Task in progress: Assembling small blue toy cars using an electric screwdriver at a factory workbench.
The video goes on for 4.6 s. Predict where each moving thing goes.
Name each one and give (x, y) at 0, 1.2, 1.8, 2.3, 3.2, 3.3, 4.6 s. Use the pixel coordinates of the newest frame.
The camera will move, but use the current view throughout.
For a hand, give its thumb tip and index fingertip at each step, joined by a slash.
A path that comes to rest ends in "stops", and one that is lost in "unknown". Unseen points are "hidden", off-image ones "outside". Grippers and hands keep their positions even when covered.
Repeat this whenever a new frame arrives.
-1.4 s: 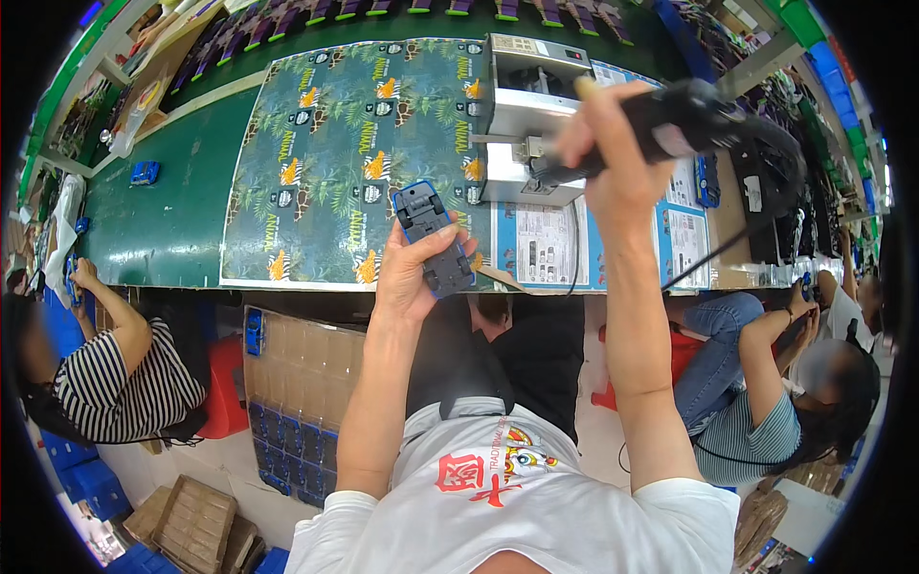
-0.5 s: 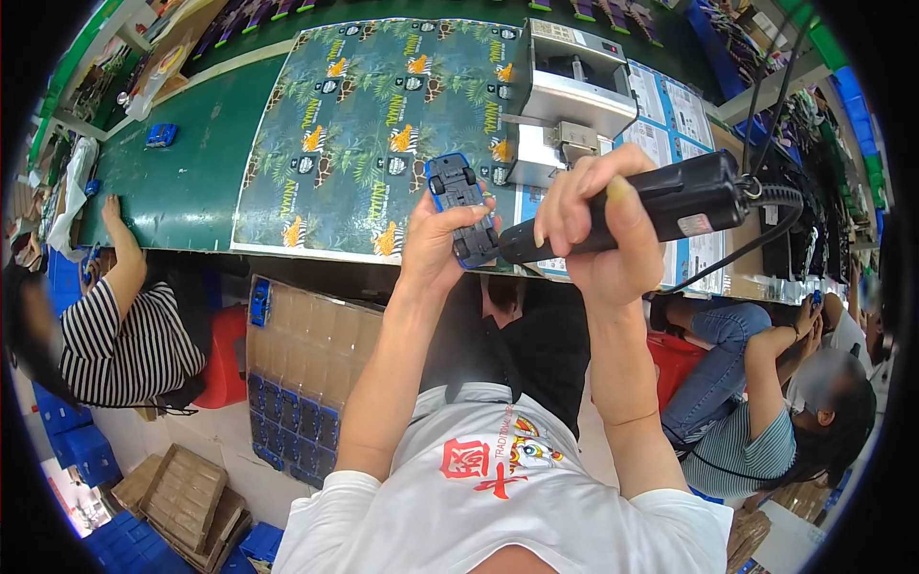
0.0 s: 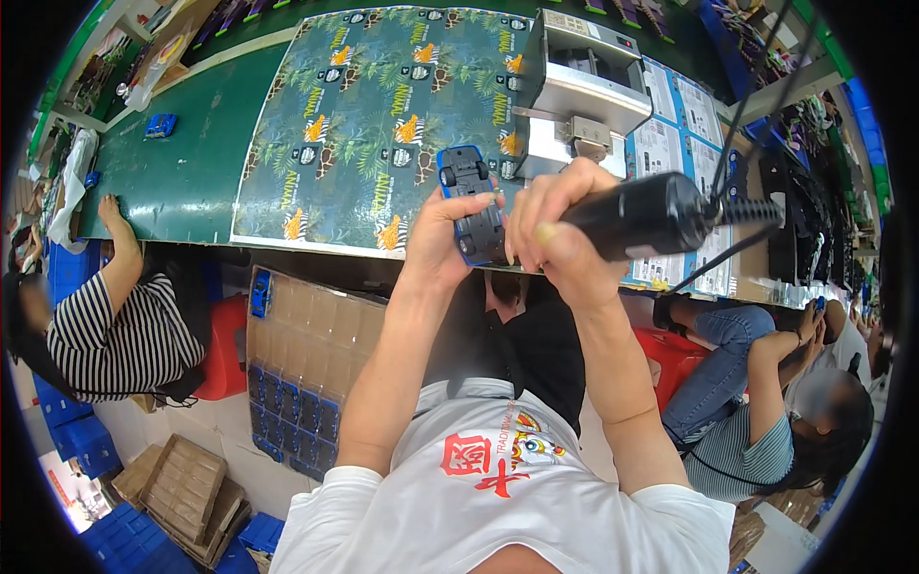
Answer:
black electric screwdriver: (617, 222) (722, 242) (719, 221) (710, 207) (711, 171) (707, 164) (637, 163)
blue toy car: (471, 204) (469, 131) (163, 128) stops
blue toy car: hidden hidden hidden (331, 451) (319, 400) (317, 392) (484, 229)
left hand: (485, 196)/(481, 175) (499, 164)/(467, 109) (222, 309)/(201, 304) (339, 445)/(327, 439) (321, 413)/(309, 401) (322, 402)/(309, 385) (506, 216)/(499, 195)
right hand: (522, 232)/(549, 221) (731, 251)/(706, 211) (737, 197)/(722, 196) (745, 173)/(738, 183) (773, 166)/(740, 150) (754, 143)/(726, 133) (609, 126)/(592, 129)

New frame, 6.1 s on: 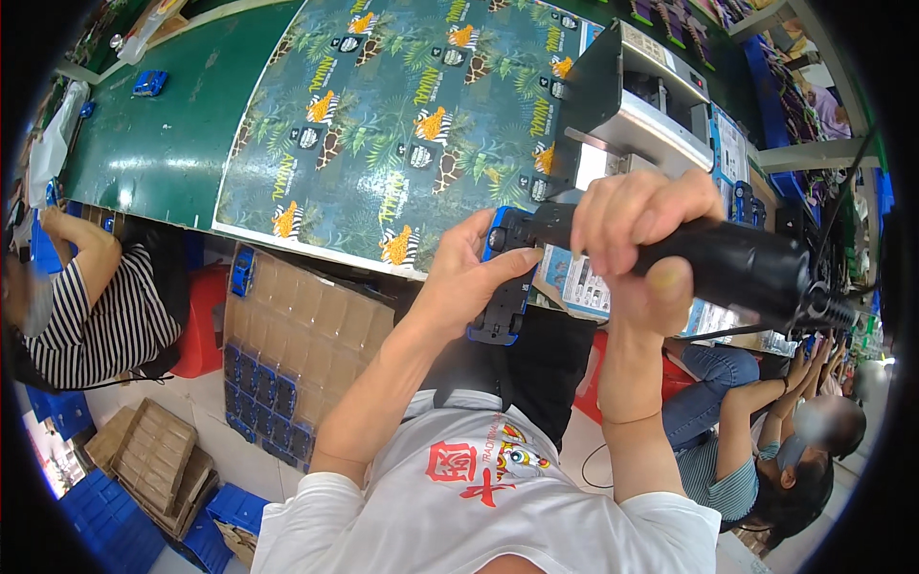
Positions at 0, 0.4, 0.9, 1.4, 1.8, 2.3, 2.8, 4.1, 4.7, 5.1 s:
black electric screwdriver: (682, 258) (688, 272) (660, 375) (670, 393) (626, 417) (642, 394) (679, 385) (787, 250) stops
blue toy car: (503, 276) (504, 280) (513, 293) (518, 311) (515, 309) (521, 303) (510, 324) (503, 375) (512, 375) (515, 372)
left hand: (536, 253)/(532, 229) (540, 260)/(537, 239) (533, 244)/(525, 263) (543, 310)/(531, 287) (549, 307)/(529, 285) (553, 301)/(528, 281) (543, 306)/(534, 288) (523, 376)/(527, 335) (518, 383)/(524, 347) (517, 391)/(528, 356)
right hand: (637, 289)/(653, 225) (707, 328)/(666, 241) (643, 494)/(648, 390) (653, 497)/(661, 409) (573, 498)/(599, 424) (597, 481)/(618, 401) (669, 503)/(684, 400) (698, 286)/(700, 260) (506, 367)/(520, 329) (519, 378)/(526, 353)

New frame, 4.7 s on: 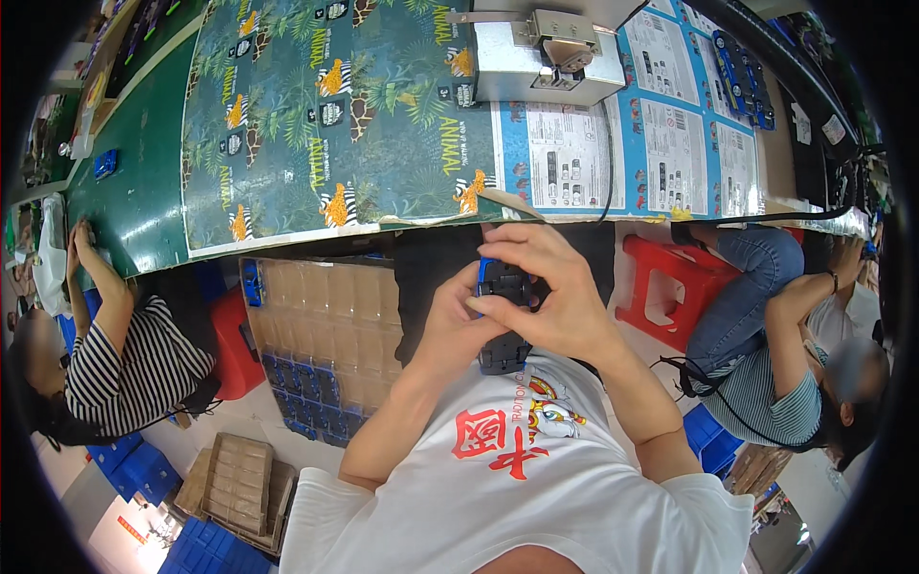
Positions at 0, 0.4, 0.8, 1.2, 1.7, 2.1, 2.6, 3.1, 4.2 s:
left hand: (517, 316)/(517, 273) (519, 325)/(520, 282) (524, 331)/(524, 280) (522, 333)/(525, 287) (527, 318)/(521, 281) (533, 329)/(526, 291) (531, 346)/(527, 291) (528, 328)/(524, 291) (517, 321)/(514, 293)
right hand: (493, 301)/(496, 253) (507, 310)/(505, 280) (509, 317)/(509, 297) (508, 316)/(506, 296) (508, 314)/(510, 293) (510, 324)/(521, 308) (516, 329)/(521, 313) (524, 308)/(521, 278) (499, 299)/(496, 277)

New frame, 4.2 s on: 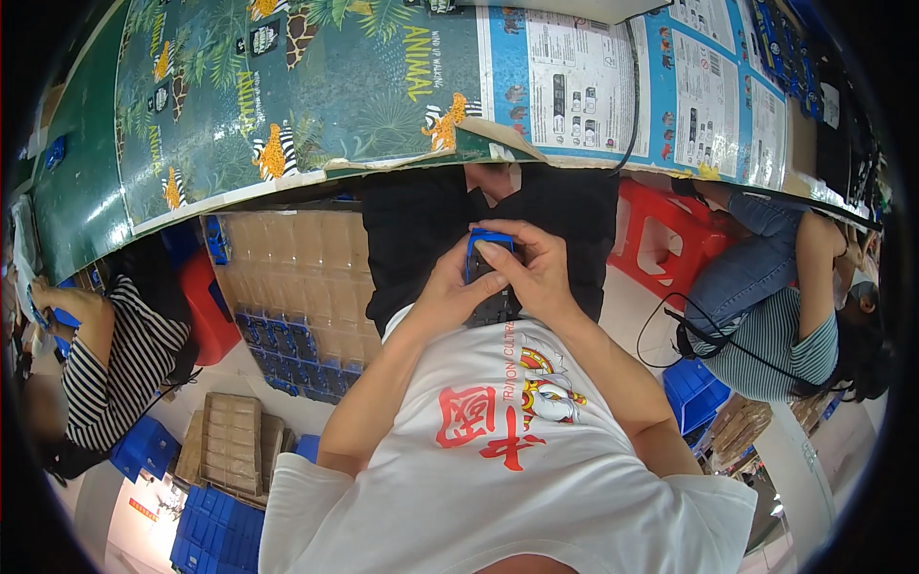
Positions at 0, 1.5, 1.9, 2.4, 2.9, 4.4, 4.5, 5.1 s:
blue toy car: (491, 276) (480, 212) (458, 165) (467, 158) (468, 161) (401, 93) (388, 84) (417, 80)
left hand: (505, 277)/(501, 243) (497, 164)/(504, 145) (478, 110)/(484, 99) (486, 97)/(489, 89) (499, 101)/(500, 94) (434, 84)/(403, 31) (418, 77)/(396, 32) (454, 100)/(403, 9)

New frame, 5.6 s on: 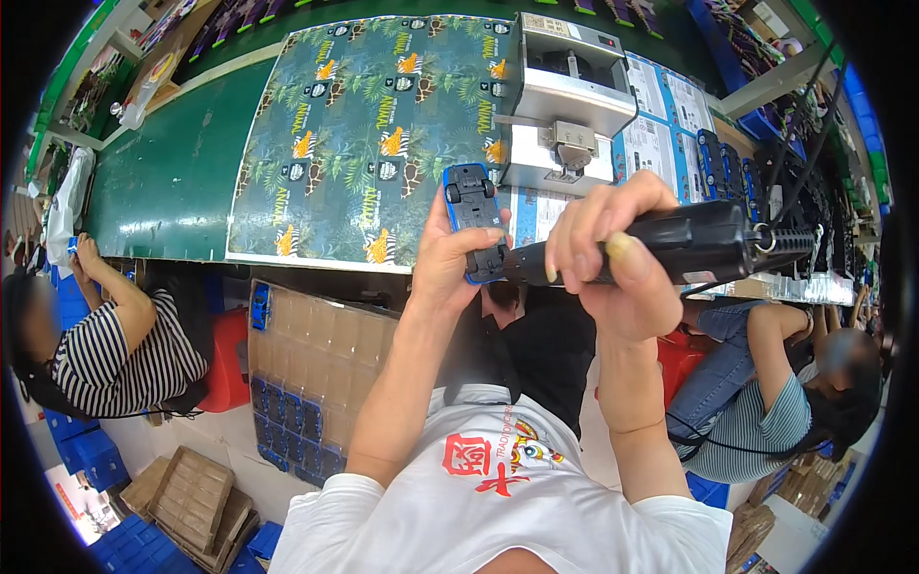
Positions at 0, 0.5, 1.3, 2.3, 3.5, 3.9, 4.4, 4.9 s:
black electric screwdriver: (639, 250) (615, 245) (695, 281) (636, 338) (702, 226) (724, 266) (779, 322) (773, 237)
blue toy car: (475, 222) (475, 221) (463, 229) (499, 232) (137, 168) stops
blue toy car: (711, 162) (711, 162) (711, 162) (711, 162) (711, 162) (711, 162) (699, 160) (506, 232)
left hand: (497, 236)/(473, 178) (491, 230)/(478, 185) (422, 186)/(474, 180) (510, 242)/(508, 205) (242, 209)/(215, 191) (613, 231)/(631, 214) (711, 171)/(684, 140) (509, 208)/(515, 193)
right hand: (624, 248)/(614, 226) (570, 269)/(575, 238) (724, 322)/(696, 269) (570, 439)/(586, 358) (695, 211)/(700, 208) (699, 261)/(705, 249) (754, 325)/(756, 306) (821, 253)/(799, 219)

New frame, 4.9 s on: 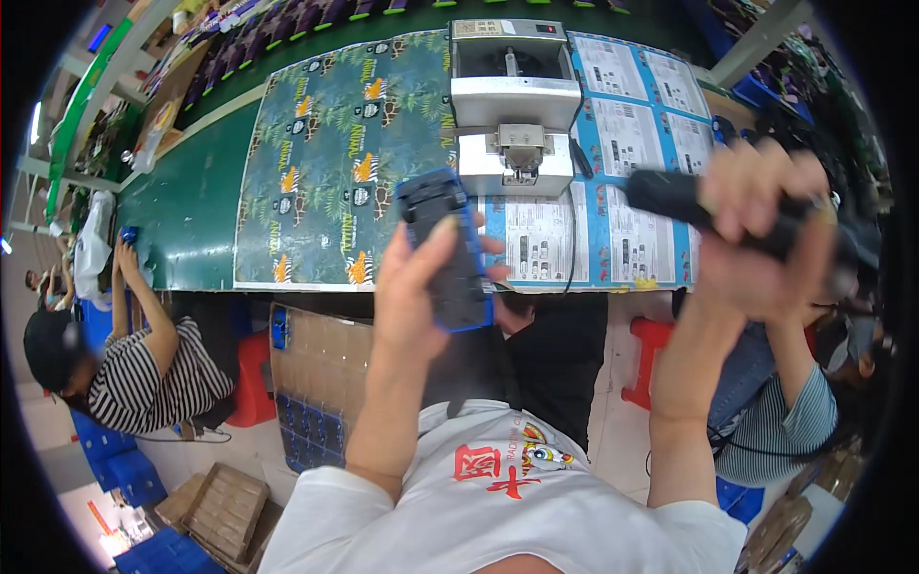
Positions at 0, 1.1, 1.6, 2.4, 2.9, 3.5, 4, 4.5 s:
black electric screwdriver: (740, 215) (613, 143) (560, 101) (513, 199) (505, 203) (634, 130) (575, 130) (504, 244)
blue toy car: (447, 250) (456, 258) (451, 259) (456, 268) (452, 267) (419, 238) (427, 236) (431, 234)
left hand: (445, 227)/(457, 209) (460, 237)/(464, 224) (455, 233)/(458, 221) (466, 245)/(466, 226) (460, 241)/(460, 222) (423, 239)/(419, 200) (440, 242)/(423, 196) (443, 240)/(425, 194)
right hand: (807, 226)/(773, 186) (599, 90)/(595, 97) (471, 92)/(500, 100) (439, 186)/(473, 179) (427, 207)/(455, 186) (611, 84)/(604, 86) (545, 90)/(546, 119) (454, 246)/(472, 235)

